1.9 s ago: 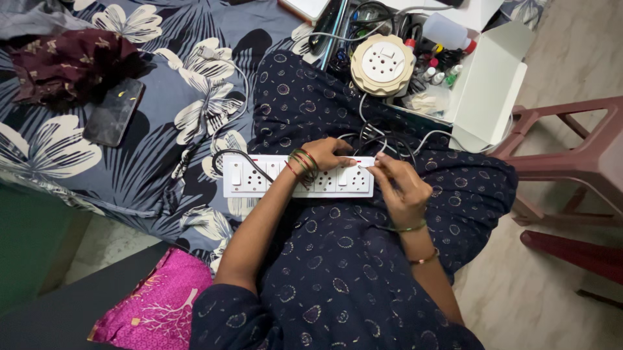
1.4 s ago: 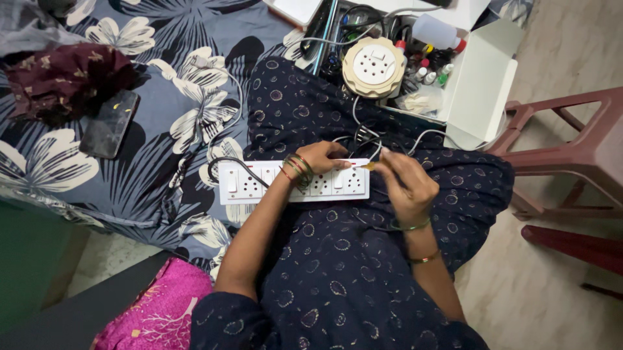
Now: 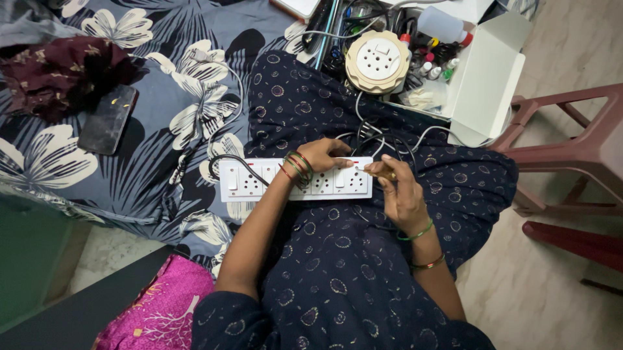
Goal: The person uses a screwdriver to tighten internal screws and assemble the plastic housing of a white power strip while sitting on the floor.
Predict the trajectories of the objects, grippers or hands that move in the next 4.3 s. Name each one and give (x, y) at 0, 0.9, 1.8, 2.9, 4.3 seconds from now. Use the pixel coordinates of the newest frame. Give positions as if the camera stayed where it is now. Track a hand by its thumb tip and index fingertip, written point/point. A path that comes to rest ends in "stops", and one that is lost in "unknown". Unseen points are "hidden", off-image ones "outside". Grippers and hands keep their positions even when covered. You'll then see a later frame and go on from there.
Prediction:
right hand: (380, 175)/(385, 156) (372, 178)/(359, 169) (364, 162)/(371, 149) (363, 172)/(358, 148) (374, 160)/(385, 147)

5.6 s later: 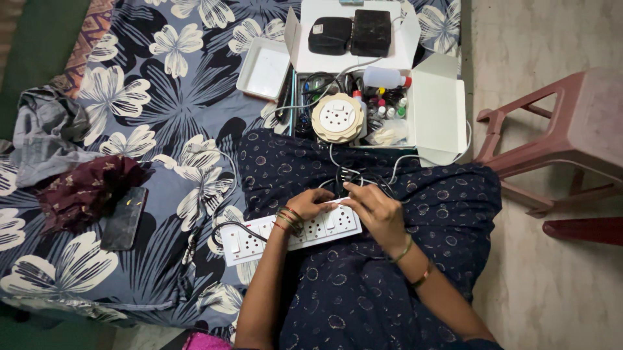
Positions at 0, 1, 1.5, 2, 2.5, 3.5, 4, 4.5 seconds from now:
white rectangular power strip: (291, 231) (292, 231) (291, 230) (291, 230) (292, 234) (348, 202) (348, 212) (347, 211)
yellow-handled screwdriver: hidden hidden hidden (362, 198) (361, 198) (409, 179) (401, 173) (394, 161)
left hand: (336, 206)/(334, 198) (336, 205)/(332, 197) (337, 206)/(331, 198) (334, 203)/(331, 196) (342, 213)/(336, 199) (381, 164)/(374, 155) (381, 190)/(356, 179) (377, 186)/(351, 175)
right hand: (345, 201)/(346, 183) (349, 203)/(349, 194) (344, 195)/(352, 181) (338, 204)/(340, 193) (350, 199)/(361, 188) (411, 187)/(413, 176) (408, 180)/(405, 172) (400, 162)/(399, 160)

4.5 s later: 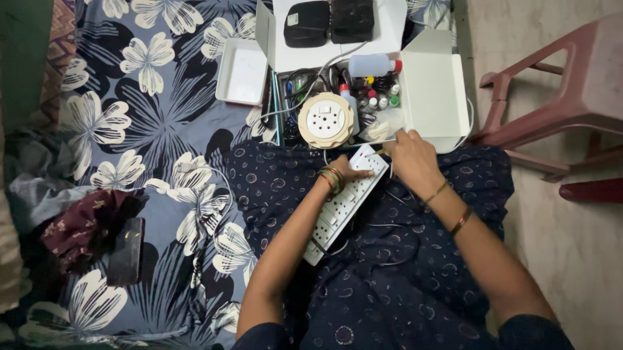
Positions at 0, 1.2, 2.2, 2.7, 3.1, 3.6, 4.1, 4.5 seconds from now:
white rectangular power strip: (345, 204) (326, 228) stops
yellow-handled screwdriver: (384, 152) (355, 171) hidden hidden hidden hidden hidden hidden
left hand: (372, 175)/(345, 165) (352, 196)/(320, 177) (347, 185)/(323, 179) stops
right hand: (390, 153)/(389, 150) (349, 173)/(361, 166) (353, 172)/(348, 161) (344, 169)/(360, 162) (351, 167)/(353, 162) (349, 170)/(356, 165) (352, 176)/(355, 174) (348, 180)/(355, 169)

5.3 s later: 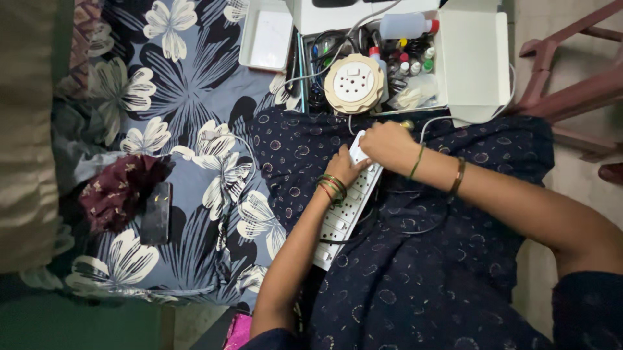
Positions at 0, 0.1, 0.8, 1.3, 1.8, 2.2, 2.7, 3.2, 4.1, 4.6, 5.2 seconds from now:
white rectangular power strip: (346, 201) (346, 201) (345, 201) (348, 202) (349, 200) (347, 196) (335, 226) (335, 223) (341, 228) (341, 234) (343, 234)
yellow-handled screwdriver: (389, 134) (385, 130) (396, 140) (394, 141) (409, 167) (422, 189) (440, 220) (445, 196) (437, 187) (407, 196) (398, 200)
left hand: (370, 163)/(345, 149) (367, 164)/(344, 148) (370, 163)/(346, 149) (369, 162)/(346, 146) (373, 164)/(346, 144) (373, 164)/(349, 137) (376, 206)/(365, 174) (384, 182)/(360, 185) (382, 212)/(372, 188) (384, 216)/(373, 188) (387, 217)/(375, 189)
right hand: (371, 151)/(373, 145) (368, 154)/(374, 148) (371, 161)/(379, 148) (371, 155)/(372, 148) (373, 151)/(377, 154) (379, 152)/(377, 161) (435, 208)/(432, 197) (439, 206)/(441, 183) (444, 191)/(460, 165) (412, 200)/(421, 178) (402, 200)/(406, 178)

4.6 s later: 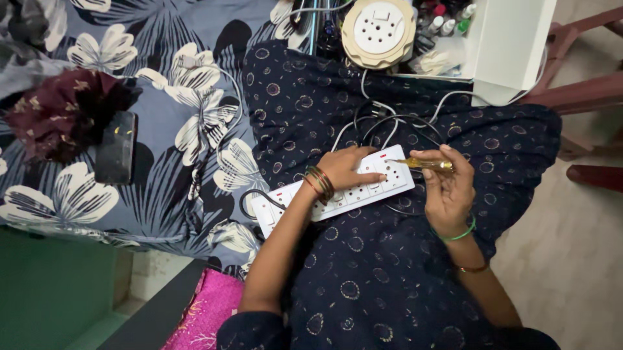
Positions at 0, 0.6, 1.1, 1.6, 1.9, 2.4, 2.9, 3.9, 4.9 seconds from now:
white rectangular power strip: (333, 192) (335, 193) (335, 194) (336, 195) (337, 195) (336, 194) (335, 194) (330, 190) (396, 129)
yellow-handled screwdriver: (422, 163) (413, 166) (410, 163) (416, 163) (415, 162) (411, 159) (400, 165) (405, 151) hidden
left hand: (383, 180)/(374, 149) (386, 182)/(375, 150) (387, 183)/(375, 151) (389, 185)/(377, 153) (390, 184)/(378, 152) (388, 184)/(376, 152) (387, 181)/(378, 149) (383, 178)/(373, 151) (464, 106)/(453, 87)
right hand: (425, 168)/(444, 145) (415, 167)/(429, 144) (413, 164)/(427, 143) (423, 162)/(440, 141) (420, 161)/(436, 139) (416, 157)/(420, 139) (417, 178)/(397, 164) (410, 154)/(414, 134) (482, 137)/(456, 121)

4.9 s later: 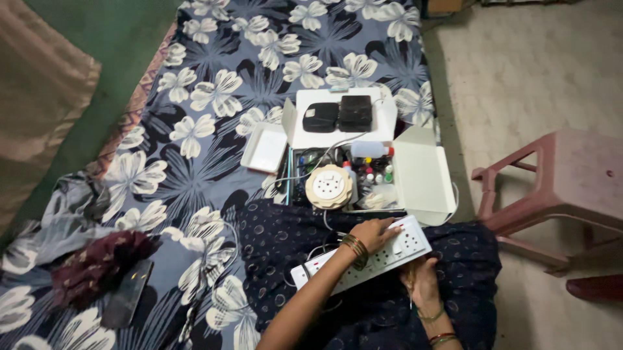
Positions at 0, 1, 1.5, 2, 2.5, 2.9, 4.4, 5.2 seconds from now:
white rectangular power strip: (363, 257) (371, 268) (372, 271) (381, 261) (373, 242) (363, 217) (372, 237) (369, 236)
yellow-handled screwdriver: hidden hidden hidden (411, 290) (414, 285) (427, 279) (403, 249) (388, 238)
left hand: (400, 232)/(394, 221) (381, 291)/(373, 248) (364, 310)/(350, 248) (330, 297)/(328, 251) (321, 266)/(323, 227) (327, 252)/(322, 216) (368, 266)/(350, 220) (378, 252)/(368, 225)
right hand: (433, 256)/(411, 246) (415, 277)/(406, 259) (420, 285)/(407, 261) (434, 273)/(419, 238) (416, 261)/(420, 248) (440, 259)/(442, 248) (406, 251)/(417, 245) (384, 236)/(389, 230)

